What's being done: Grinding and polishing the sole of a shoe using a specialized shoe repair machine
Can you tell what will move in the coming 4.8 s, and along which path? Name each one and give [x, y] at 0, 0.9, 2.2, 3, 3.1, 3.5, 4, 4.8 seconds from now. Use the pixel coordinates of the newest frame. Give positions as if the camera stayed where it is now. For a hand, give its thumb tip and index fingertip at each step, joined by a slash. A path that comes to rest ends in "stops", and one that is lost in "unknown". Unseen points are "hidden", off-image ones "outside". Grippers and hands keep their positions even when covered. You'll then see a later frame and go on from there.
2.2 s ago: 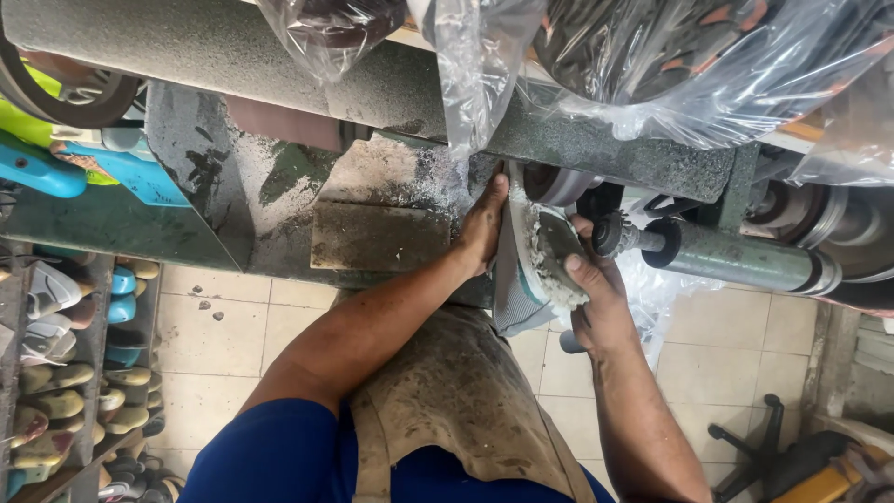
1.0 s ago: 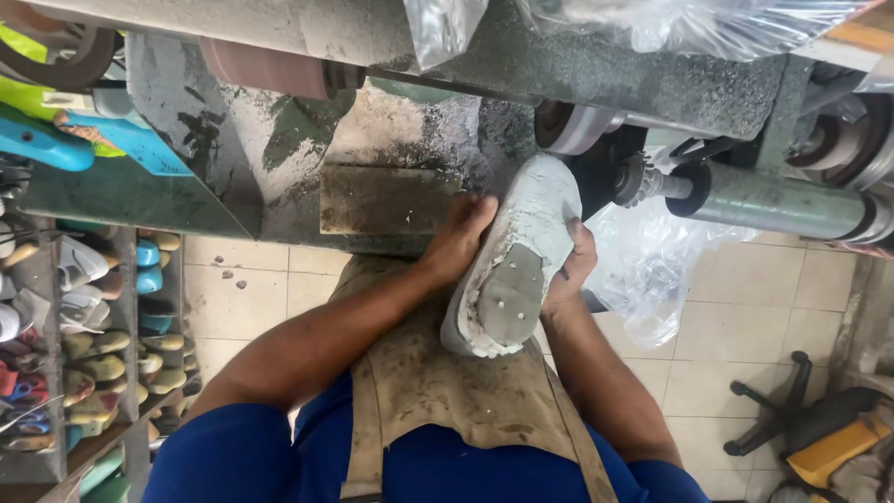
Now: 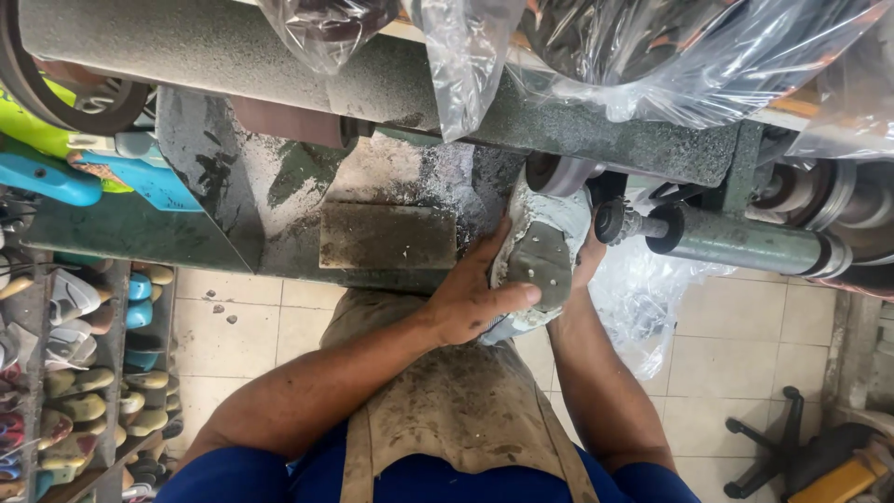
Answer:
gray sneaker with white sole: [542, 249] [531, 255] [515, 236] [523, 231] [508, 222] [500, 239] [504, 262] [529, 251]
left hand: [550, 292]/[518, 213] [513, 319]/[531, 249] [506, 274]/[499, 203] [517, 230]/[521, 185] [488, 225]/[500, 187] [481, 233]/[486, 190] [482, 267]/[493, 208] [514, 227]/[539, 232]
right hand: [593, 212]/[536, 184] [596, 215]/[525, 194] [587, 188]/[529, 166] [586, 188]/[549, 156] [594, 183]/[551, 150] [556, 178]/[531, 169] [533, 249]/[538, 222] [563, 217]/[555, 203]

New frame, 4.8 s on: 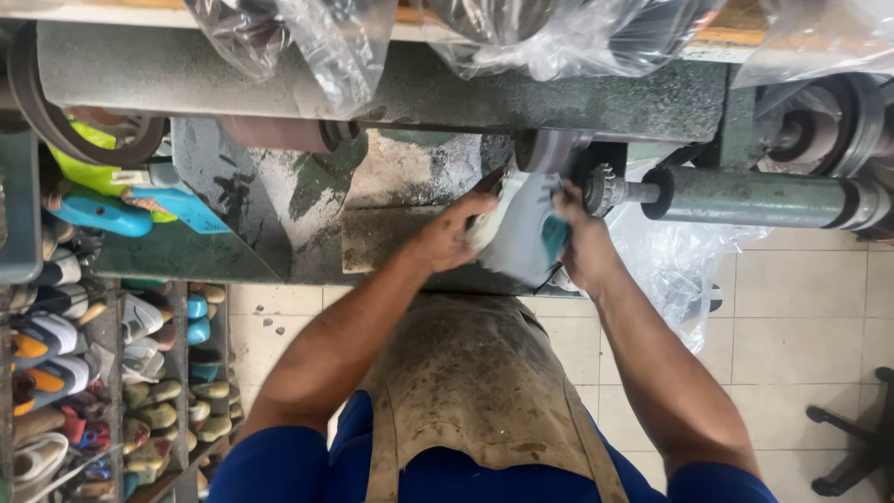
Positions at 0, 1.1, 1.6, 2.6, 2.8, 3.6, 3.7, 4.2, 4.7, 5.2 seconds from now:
gray sneaker with white sole: [524, 228] [476, 256] [474, 220] [493, 189] stops
left hand: [501, 203]/[530, 207] [468, 278]/[466, 240] [442, 243]/[467, 195] [486, 212]/[481, 151] [484, 215]/[480, 154] [490, 210]/[486, 151] [487, 215]/[485, 155] [489, 215]/[486, 151] [492, 222]/[491, 158] [480, 223]/[485, 158]
right hand: [555, 190]/[549, 178] [479, 288]/[502, 248] [485, 262]/[517, 224] [503, 214]/[528, 172] [506, 216]/[530, 175] [510, 218]/[534, 177] [509, 222]/[534, 179] [509, 217]/[533, 176] [512, 224]/[539, 182] [510, 228]/[535, 186]

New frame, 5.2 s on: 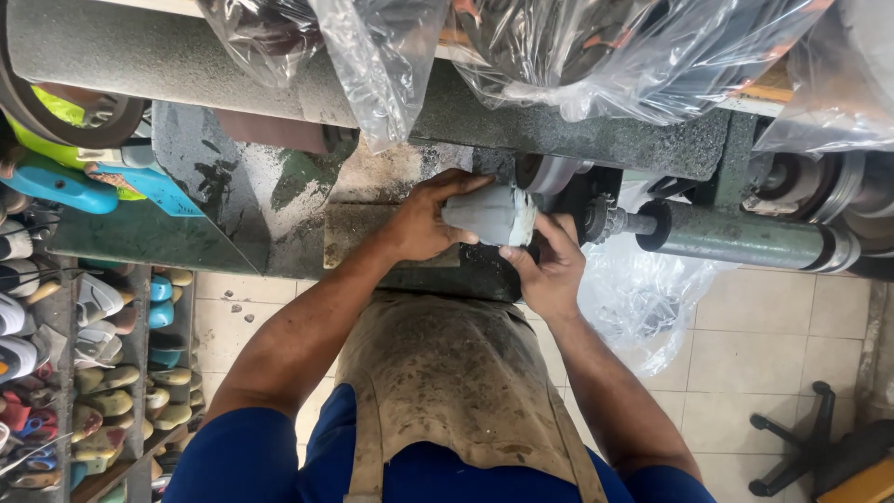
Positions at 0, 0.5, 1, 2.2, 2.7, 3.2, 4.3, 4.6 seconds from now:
gray sneaker with white sole: [490, 214] [490, 214] [495, 212] [492, 208] [497, 217] [497, 216] [513, 230] [496, 231]
left hand: [475, 241]/[487, 178] [459, 243]/[487, 202] [483, 239]/[498, 186] [482, 217]/[495, 178] [483, 253]/[494, 190] [477, 213]/[496, 179] [478, 256]/[510, 199] [479, 255]/[496, 214]
right hand: [504, 248]/[532, 208] [491, 265]/[524, 212] [491, 254]/[532, 216] [490, 248]/[531, 211] [491, 264]/[536, 225] [492, 253]/[534, 219] [505, 274]/[550, 236] [495, 280]/[542, 242]

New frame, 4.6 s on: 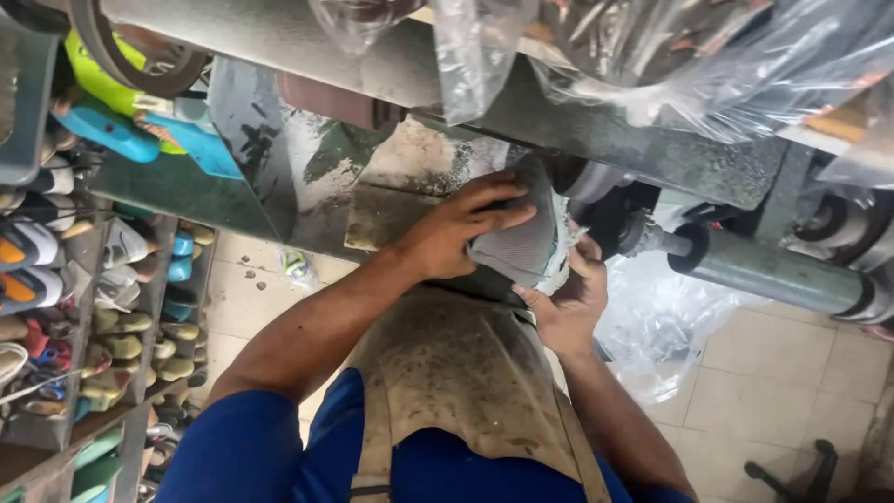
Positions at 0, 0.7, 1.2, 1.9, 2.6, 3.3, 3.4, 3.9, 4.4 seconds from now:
gray sneaker with white sole: [525, 233] [529, 221] [530, 233] [527, 215] [518, 237] [509, 266] [507, 268] [498, 270] [507, 268]
left hand: [505, 254]/[528, 217] [516, 232]/[535, 190] [509, 254]/[533, 210] [518, 233]/[532, 179] [512, 236]/[513, 195] [517, 233]/[511, 194] [519, 228]/[510, 188] [519, 223]/[496, 198] [529, 213]/[496, 196]
right hand: [516, 282]/[569, 251] [517, 262]/[568, 230] [515, 281]/[569, 248] [521, 255]/[570, 216] [522, 244]/[551, 195] [522, 249]/[545, 210] [525, 245]/[546, 210] [515, 255]/[541, 219] [532, 254]/[547, 215]

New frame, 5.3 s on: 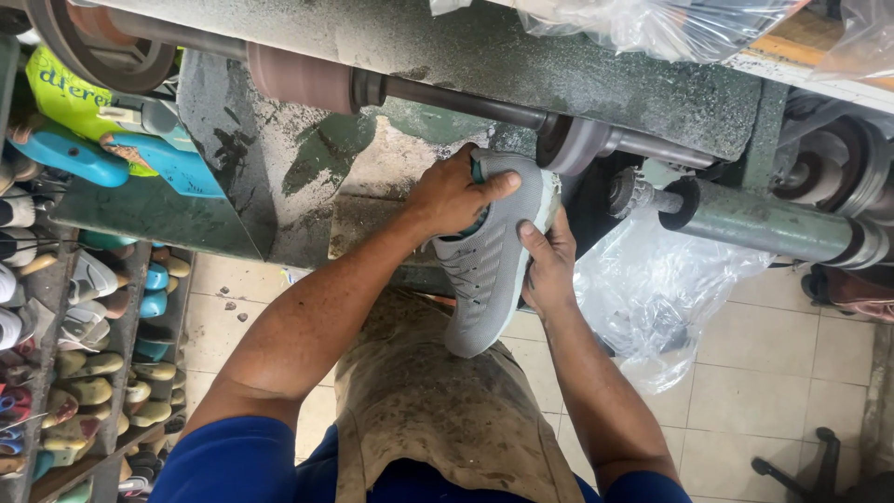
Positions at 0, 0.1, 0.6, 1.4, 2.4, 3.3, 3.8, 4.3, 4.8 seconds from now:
left hand: [518, 171]/[486, 167] [519, 166]/[487, 164] [512, 169]/[479, 167] [513, 179]/[488, 174] [514, 170]/[480, 170] [503, 176]/[481, 168] [503, 185]/[483, 170] [515, 175]/[488, 167] [523, 144]/[489, 152]
right hand: [522, 221]/[534, 187] [521, 215]/[533, 181] [515, 212]/[530, 173] [514, 229]/[550, 179] [520, 215]/[536, 179] [504, 222]/[545, 170] [507, 232]/[553, 177] [516, 223]/[549, 177] [511, 194]/[528, 163]

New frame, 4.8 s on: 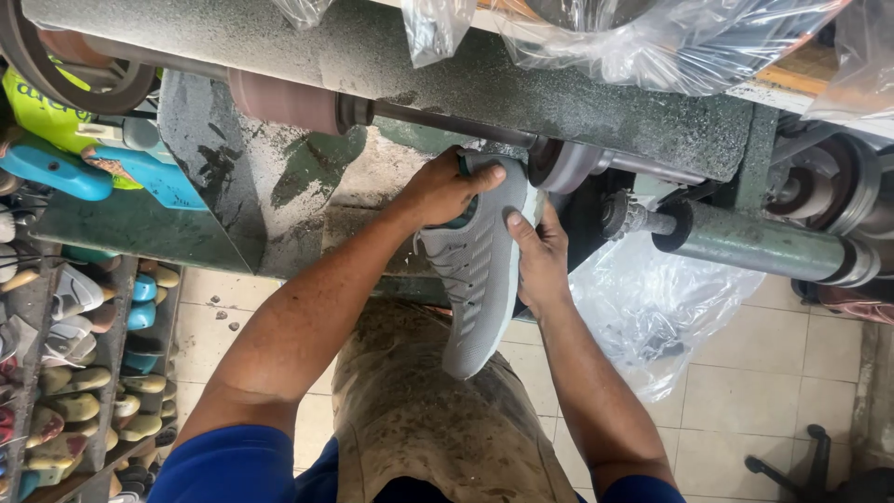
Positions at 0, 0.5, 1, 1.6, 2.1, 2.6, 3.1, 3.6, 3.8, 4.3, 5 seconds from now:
gray sneaker with white sole: [479, 257] [488, 264] [502, 282] [509, 286] [501, 285] [494, 273] [492, 268] [494, 271] [491, 278] [489, 297] [500, 270]
left hand: [514, 163]/[480, 168] [504, 180]/[477, 183] [497, 222]/[480, 224] [506, 192]/[488, 204] [497, 198]/[476, 207] [509, 184]/[481, 191] [493, 173]/[483, 186] [498, 173]/[472, 182] [494, 176]/[474, 186] [499, 238]/[481, 171] [514, 182]/[489, 154]
right hand: [503, 212]/[520, 179] [508, 216]/[530, 181] [548, 234]/[545, 212] [553, 217]/[536, 197] [544, 214]/[528, 195] [543, 214]/[525, 195] [552, 200]/[548, 194] [552, 190]/[549, 189] [554, 201]/[551, 198] [538, 260]/[540, 221] [540, 209]/[537, 192]

